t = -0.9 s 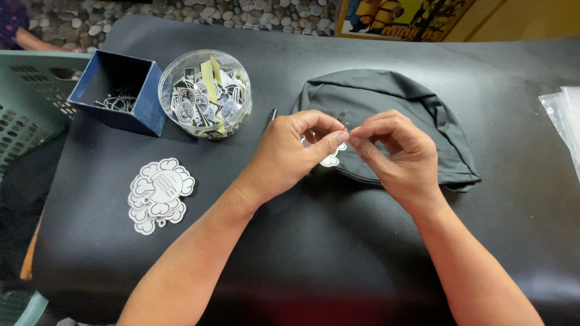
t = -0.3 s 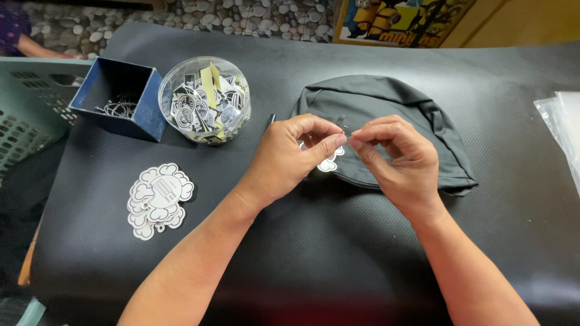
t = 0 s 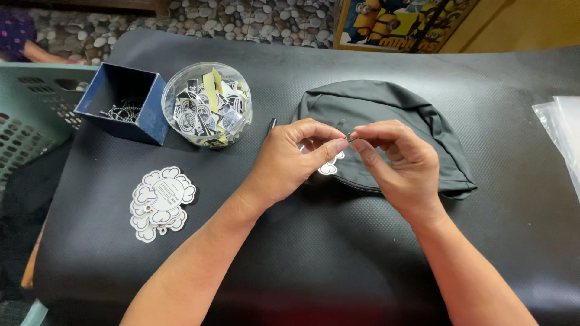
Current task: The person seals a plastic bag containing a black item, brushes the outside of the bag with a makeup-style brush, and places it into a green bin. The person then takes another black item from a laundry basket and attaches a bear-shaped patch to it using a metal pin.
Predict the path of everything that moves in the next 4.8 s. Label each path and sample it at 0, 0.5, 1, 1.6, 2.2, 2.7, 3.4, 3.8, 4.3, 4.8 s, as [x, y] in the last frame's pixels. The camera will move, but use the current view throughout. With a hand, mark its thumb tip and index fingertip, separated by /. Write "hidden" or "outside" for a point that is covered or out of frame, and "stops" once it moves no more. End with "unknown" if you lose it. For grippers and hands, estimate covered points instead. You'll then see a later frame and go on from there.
white bear-shaped tag: [326, 161] [326, 163] [325, 165] [321, 169] [320, 170] [323, 169] [327, 159] [325, 150] [332, 150] [328, 154]
small metal ball chain: [349, 137] [350, 140] [349, 139] [346, 148] [343, 149] [338, 149] [345, 140] [346, 133] [345, 129] [336, 138]
left hand: [346, 148]/[344, 140] [346, 150]/[348, 145] [344, 150]/[346, 145] [341, 158]/[344, 154] [342, 156]/[341, 156] [336, 155]/[339, 157] [330, 155]/[330, 150] [329, 144]/[324, 142] [332, 145]/[330, 143] [328, 150]/[331, 146]
right hand: [351, 142]/[356, 130] [354, 143]/[370, 117] [359, 141]/[370, 112] [347, 150]/[345, 134] [350, 147]/[347, 137] [345, 151]/[342, 149] [366, 134]/[363, 133] [373, 134]/[366, 134] [364, 135]/[362, 133] [339, 151]/[340, 149]

